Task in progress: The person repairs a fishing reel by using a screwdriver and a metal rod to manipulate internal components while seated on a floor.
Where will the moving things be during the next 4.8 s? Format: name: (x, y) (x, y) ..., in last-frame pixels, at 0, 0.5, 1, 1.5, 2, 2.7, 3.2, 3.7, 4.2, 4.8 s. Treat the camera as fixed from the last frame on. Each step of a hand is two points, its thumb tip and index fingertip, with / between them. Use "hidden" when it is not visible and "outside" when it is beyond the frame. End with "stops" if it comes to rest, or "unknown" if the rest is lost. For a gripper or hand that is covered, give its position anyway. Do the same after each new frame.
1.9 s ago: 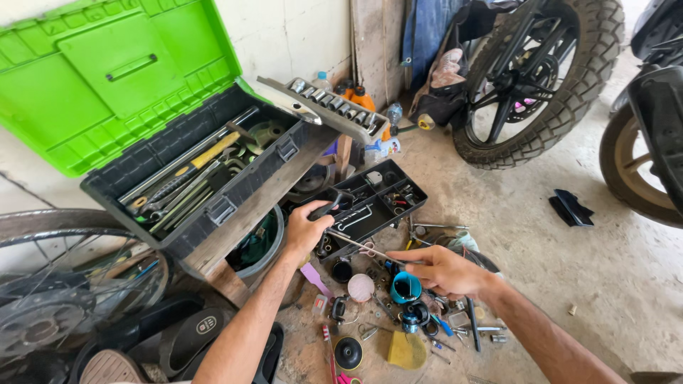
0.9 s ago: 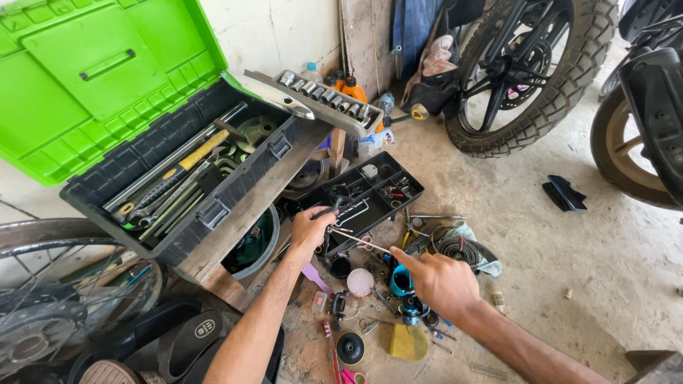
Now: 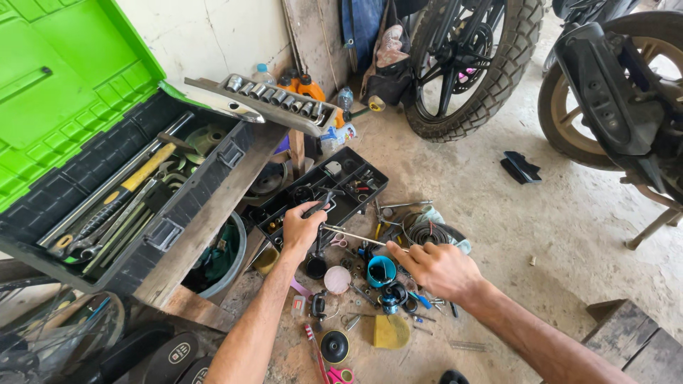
black fishing reel body: (318, 210) (344, 207) (355, 215) (359, 214) (352, 207) (345, 208) (340, 212) (345, 215) (350, 209) (370, 218)
long red-handled screwdriver: (380, 243) (406, 246) (413, 244) (418, 239) (416, 253) (411, 256) (402, 253) (417, 247) (425, 247) (435, 260)
left hand: (323, 215)/(327, 205) (350, 214)/(354, 202) (359, 220)/(362, 211) (366, 218)/(367, 212) (363, 212)/(363, 198) (356, 212)/(357, 196) (346, 220)/(350, 208) (351, 218)/(355, 211) (356, 216)/(361, 203) (374, 221)/(380, 219)
right hand: (415, 266)/(390, 240) (423, 256)/(416, 258) (446, 256)/(429, 241) (443, 249)/(433, 234) (432, 261)/(418, 258) (436, 266)/(416, 265) (439, 280)/(412, 250) (441, 257)/(437, 250) (445, 253)/(439, 267) (477, 278)/(459, 259)

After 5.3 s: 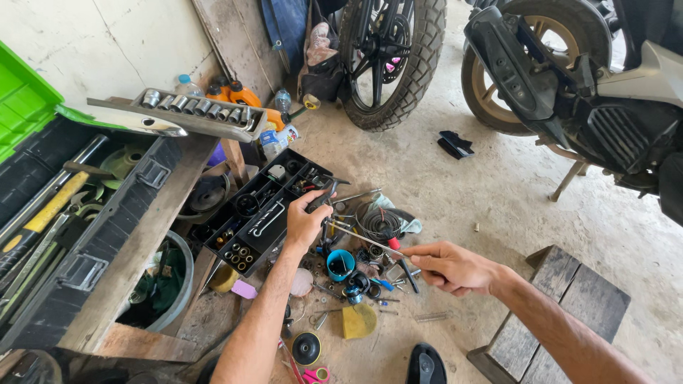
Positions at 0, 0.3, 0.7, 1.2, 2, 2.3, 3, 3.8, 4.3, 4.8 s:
black fishing reel body: (321, 203) (325, 205) (328, 225) (330, 206) (359, 219) (358, 219) (356, 221) (339, 225) (328, 229) (318, 233)
long red-handled screwdriver: (388, 249) (387, 247) (390, 244) (415, 216) (392, 209) (393, 211) (383, 207) (370, 215) (351, 214) (345, 218)
left hand: (330, 209)/(334, 195) (331, 211)/(336, 199) (333, 217)/(338, 217) (337, 202)/(336, 206) (370, 212)/(369, 215) (372, 213)/(366, 215) (370, 216)/(362, 213) (350, 219)/(349, 220) (338, 224)/(336, 224) (322, 226)/(326, 227)
right hand: (415, 259)/(397, 252) (415, 262)/(398, 244) (424, 251)/(408, 241) (430, 229)/(434, 222) (389, 226)/(391, 227) (387, 226)/(385, 230) (384, 227)/(383, 231) (369, 233)/(367, 236) (352, 229)/(355, 237) (346, 236)/(345, 237)

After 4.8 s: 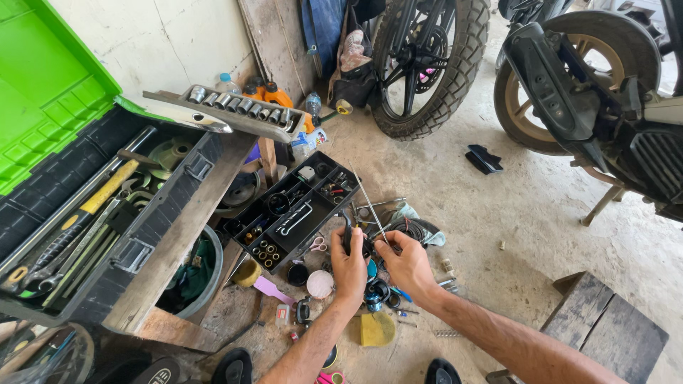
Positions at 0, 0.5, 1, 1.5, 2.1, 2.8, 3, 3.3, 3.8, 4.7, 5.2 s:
black fishing reel body: (350, 238) (332, 244) (331, 255) (344, 258) (343, 255) (330, 260) (333, 262) (336, 258) (338, 252) (351, 256) (347, 255)
long red-handled screwdriver: (379, 225) (394, 218) (367, 239) (371, 235) (376, 231) (380, 238) (378, 234) (367, 230) (355, 236) (370, 233) (370, 236)
left hand: (355, 232)/(357, 232) (348, 238)/(336, 236) (346, 251)/(334, 247) (338, 247)/(340, 246) (339, 247)/(339, 246) (328, 253)/(329, 251) (328, 254)/(333, 252) (329, 249)/(336, 247) (329, 243)/(337, 238) (348, 242)/(350, 246) (344, 241)/(354, 248)
right hand: (379, 243)/(377, 244) (394, 232)/(395, 235) (370, 252)/(373, 252) (362, 259)/(360, 254) (363, 254)/(364, 251) (371, 254)/(370, 252) (370, 250)/(368, 249) (359, 252)/(356, 248) (349, 261)/(348, 257) (363, 260)/(362, 251) (361, 265)/(361, 254)

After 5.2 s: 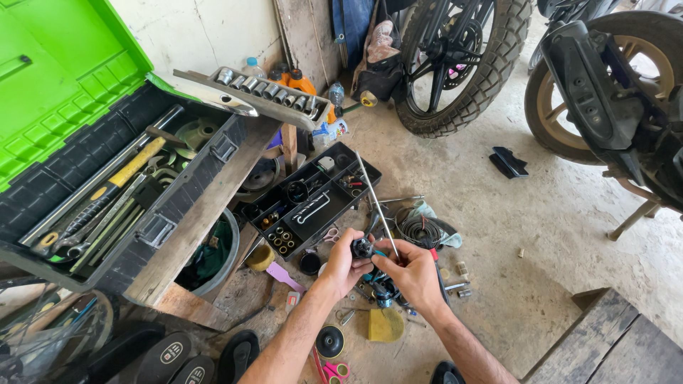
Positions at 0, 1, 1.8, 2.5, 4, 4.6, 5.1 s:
black fishing reel body: (362, 247) (364, 251) (296, 217) (291, 221) (291, 223) (290, 218) (286, 215)
long red-handled screwdriver: (386, 229) (388, 226) (370, 243) (360, 250) (355, 255) stops
left hand: (360, 233)/(369, 240) (364, 238)/(368, 237) (300, 206)/(299, 202) (297, 212)/(296, 207) (295, 211)/(291, 222) (293, 207)/(296, 209) (290, 204)/(293, 208)
right hand: (376, 258)/(376, 247) (380, 253)/(380, 240) (401, 260)/(385, 243) (390, 264)/(374, 249) (386, 278)/(366, 253) (390, 277)/(372, 260) (389, 279)/(369, 264)

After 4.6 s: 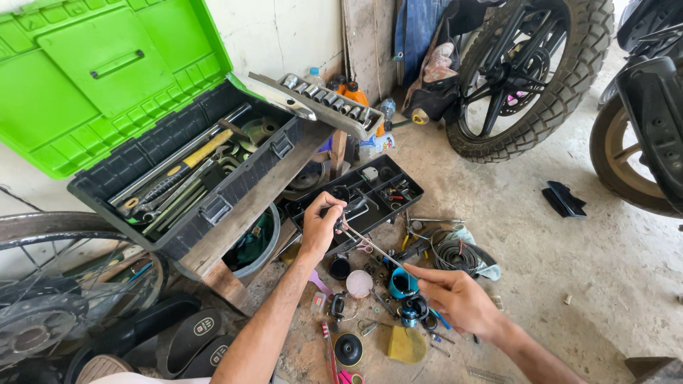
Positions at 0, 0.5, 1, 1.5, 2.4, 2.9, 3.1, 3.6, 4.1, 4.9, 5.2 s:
long red-handled screwdriver: (393, 260) (392, 263) (391, 274) (402, 266) (404, 259) (416, 263) (413, 263) (407, 257) (408, 260) (398, 253) (403, 257)
right hand: (424, 288)/(408, 269) (423, 288)/(405, 271) (412, 303)/(400, 278) (444, 298)/(416, 270) (444, 300)/(414, 259) (442, 289)/(417, 264) (439, 280)/(417, 259) (447, 286)/(418, 255) (436, 276)/(417, 257) (432, 272)/(412, 252) (421, 275)/(418, 258)

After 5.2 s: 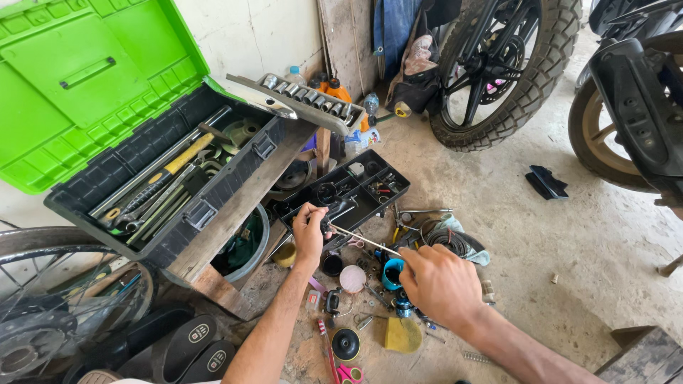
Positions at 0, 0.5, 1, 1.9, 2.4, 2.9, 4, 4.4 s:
black fishing reel body: (324, 223) (320, 220) (316, 219) (295, 219) (291, 217) (287, 220) (296, 223) (300, 224)
long red-handled screwdriver: (390, 250) (389, 249) (380, 249) (356, 250) (362, 249) (353, 246) (362, 233) (368, 232)
left hand: (321, 209)/(323, 216) (317, 206)/(320, 212) (312, 206)/(314, 213) (291, 208)/(293, 214) (284, 207)/(287, 214) (279, 208)/(283, 215) (289, 212)/(291, 217) (291, 210)/(294, 215)
right hand: (408, 266)/(404, 250) (409, 263)/(397, 251) (409, 263)/(393, 248) (392, 277)/(369, 249) (383, 265)/(366, 250) (382, 262)/(368, 246) (395, 240)/(386, 231) (397, 242)/(390, 233)

